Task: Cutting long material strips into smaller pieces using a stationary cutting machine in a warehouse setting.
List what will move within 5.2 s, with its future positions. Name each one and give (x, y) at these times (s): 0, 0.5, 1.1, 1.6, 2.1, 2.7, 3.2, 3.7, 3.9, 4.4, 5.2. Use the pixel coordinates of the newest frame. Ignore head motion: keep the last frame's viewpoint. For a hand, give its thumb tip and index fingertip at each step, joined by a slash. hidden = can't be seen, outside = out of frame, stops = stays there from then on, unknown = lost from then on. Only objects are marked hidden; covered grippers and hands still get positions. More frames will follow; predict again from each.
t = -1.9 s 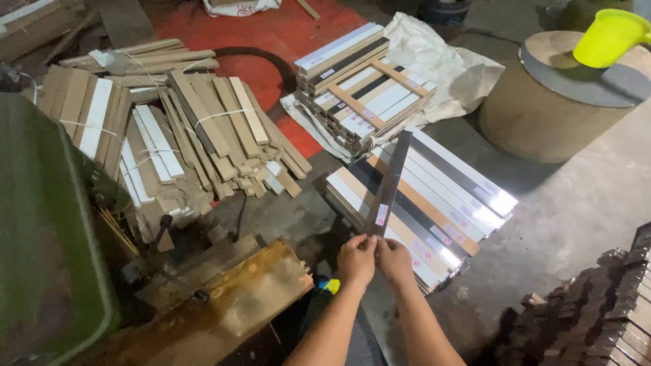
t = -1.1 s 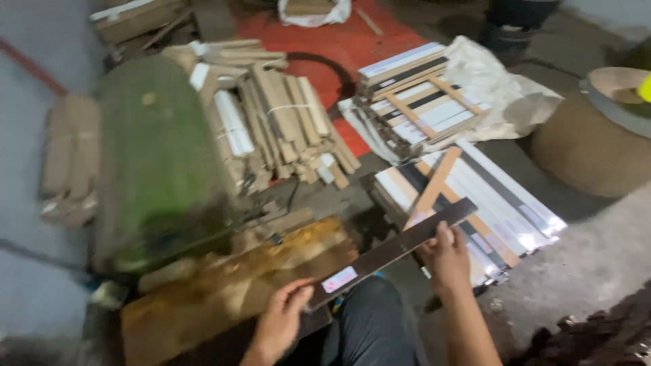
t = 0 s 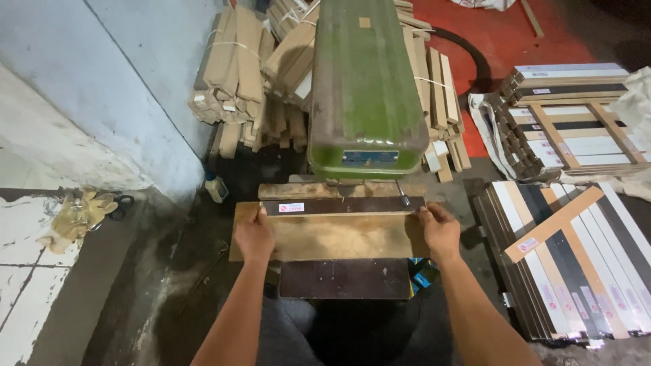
machine feed handle with black knobs: (403, 195) (403, 195) (403, 195) (403, 195) (425, 197) (407, 197) (420, 183) (420, 185) (420, 183) (432, 131) (409, 197)
left hand: (263, 211)/(263, 209) (263, 205)/(261, 210) (261, 204)/(259, 202) (324, 214)/(323, 200) (330, 212)/(331, 205) stops
right hand: (425, 211)/(428, 208) (430, 208)/(429, 206) (430, 208)/(429, 205) (419, 194)/(416, 207) (431, 185)/(413, 183) (415, 118)/(415, 104) (429, 191)/(423, 177) (425, 197)/(419, 184) (423, 190)/(420, 181) (435, 124)/(432, 122) (430, 201)/(414, 209)

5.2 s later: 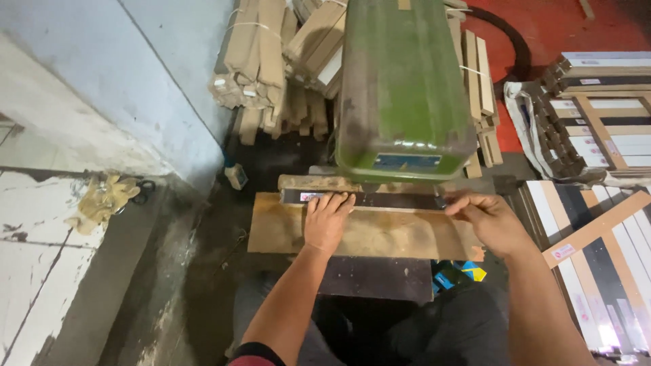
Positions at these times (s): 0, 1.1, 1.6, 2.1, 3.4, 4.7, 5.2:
dark brown laminated strip with a white label: (364, 200) (406, 204) (408, 202) (400, 202) stops
machine feed handle with black knobs: (438, 197) (438, 197) (438, 197) (438, 197) (478, 126) (468, 169) (450, 188)
left hand: (351, 209)/(352, 199) (316, 201)/(319, 202) (317, 199)/(320, 203) (331, 204)/(325, 195) (355, 225)/(356, 203) stops
right hand: (463, 203)/(444, 211) (499, 214)/(495, 215) (495, 211)/(492, 211) (476, 200)/(473, 201) (475, 123)/(468, 110) (467, 175)/(466, 163) (451, 126)/(451, 119)

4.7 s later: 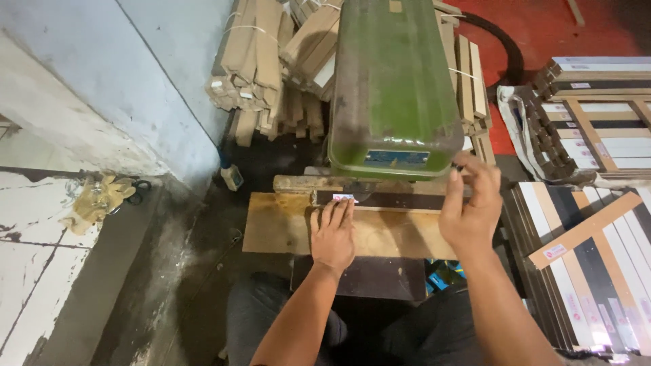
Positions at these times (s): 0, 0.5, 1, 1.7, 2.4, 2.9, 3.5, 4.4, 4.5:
dark brown laminated strip with a white label: (393, 201) (395, 202) (395, 200) (417, 205) (433, 204) stops
machine feed handle with black knobs: (458, 167) (442, 186) (424, 194) (424, 194) (424, 194) (424, 194) (435, 194) (450, 175) (443, 182)
left hand: (351, 226)/(351, 201) (352, 223)/(352, 200) (348, 225)/(351, 201) (328, 205)/(329, 207) (347, 200)/(350, 203) stops
right hand: (458, 173)/(456, 161) (442, 125)/(442, 118) (466, 206)/(448, 214) (507, 212)/(505, 213) (520, 212)/(522, 213) (488, 196)/(496, 191) (414, 172)/(409, 168) (452, 185)/(450, 170) (446, 198)/(445, 184)

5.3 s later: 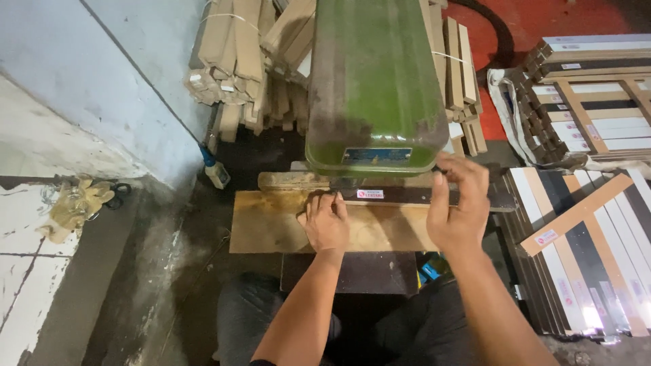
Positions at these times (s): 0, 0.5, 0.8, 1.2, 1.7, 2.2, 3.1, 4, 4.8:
dark brown laminated strip with a white label: (425, 196) (427, 199) (424, 198) (425, 200) (407, 208) (308, 201) stops
machine feed handle with black knobs: (438, 170) (447, 107) (414, 192) (415, 192) (415, 192) (415, 192) (415, 192) hidden (433, 180)
left hand: (338, 195)/(336, 205) (339, 197)/(335, 205) (338, 196)/(335, 205) (336, 199)/(337, 206) (314, 203)/(318, 207) (214, 207)/(215, 208) (319, 208)/(313, 196) (336, 220)/(338, 198) (337, 220)/(338, 198)
right hand: (441, 175)/(438, 165) (443, 98)/(440, 96) (419, 146)/(415, 145) (500, 191)/(495, 187) (503, 219)/(500, 220) (397, 206)/(398, 202) (422, 204)/(415, 202) (408, 98)/(397, 104) (435, 198)/(436, 183)

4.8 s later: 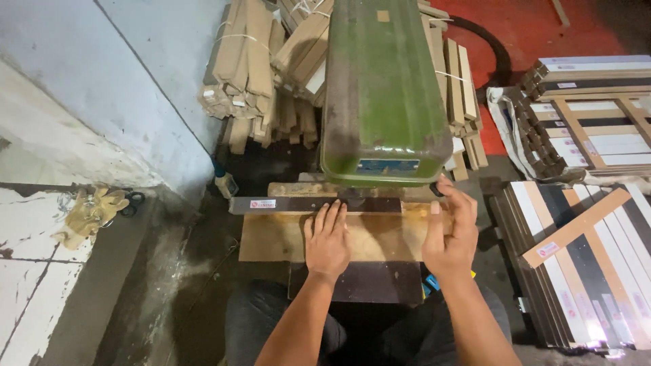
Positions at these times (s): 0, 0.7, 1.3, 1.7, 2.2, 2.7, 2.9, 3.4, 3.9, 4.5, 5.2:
dark brown laminated strip with a white label: (316, 205) (315, 205) (318, 205) (316, 206) (314, 205) (315, 207) (315, 207) (315, 204) (280, 207) stops
machine feed handle with black knobs: (436, 187) (436, 184) (419, 202) (421, 200) (423, 199) (423, 199) (423, 199) (423, 199) (423, 199) (423, 199) (415, 194)
left hand: (343, 227)/(344, 206) (344, 229)/(345, 206) (344, 228)/(345, 207) (346, 230)/(347, 208) (344, 231)/(345, 208) (344, 231)/(349, 205) (344, 232)/(347, 203) (262, 208)/(240, 197) (205, 211)/(191, 212) (246, 207)/(225, 193) (347, 226)/(344, 206)
right hand: (438, 204)/(439, 190) (441, 193)/(439, 183) (441, 114)/(444, 106) (420, 158)/(416, 155) (434, 228)/(417, 222) (325, 240)/(330, 229) (329, 249)/(328, 245) (401, 212)/(404, 211) (368, 213)/(368, 213) (368, 210)/(369, 210) (417, 196)/(411, 216)

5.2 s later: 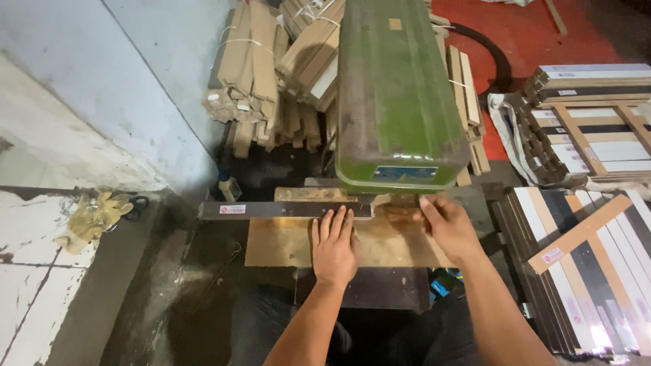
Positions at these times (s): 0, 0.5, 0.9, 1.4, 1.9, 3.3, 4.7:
dark brown laminated strip with a white label: (286, 210) (289, 210) (288, 208) (288, 211) (287, 211) (287, 211) (319, 224)
machine feed handle with black knobs: (422, 200) (427, 204) (432, 208) (449, 194) (449, 195) hidden (433, 207)
left hand: (353, 232)/(351, 212) (352, 233)/(351, 213) (353, 233)/(351, 211) (354, 234)/(352, 212) (354, 234)/(352, 211) (351, 236)/(352, 213) (254, 224)/(225, 217)
right hand: (424, 202)/(418, 222) (427, 117)/(422, 116) (455, 128)/(454, 109) (448, 210)/(449, 194) (450, 211)/(447, 197) (446, 161)/(442, 161) (404, 226)/(403, 228)

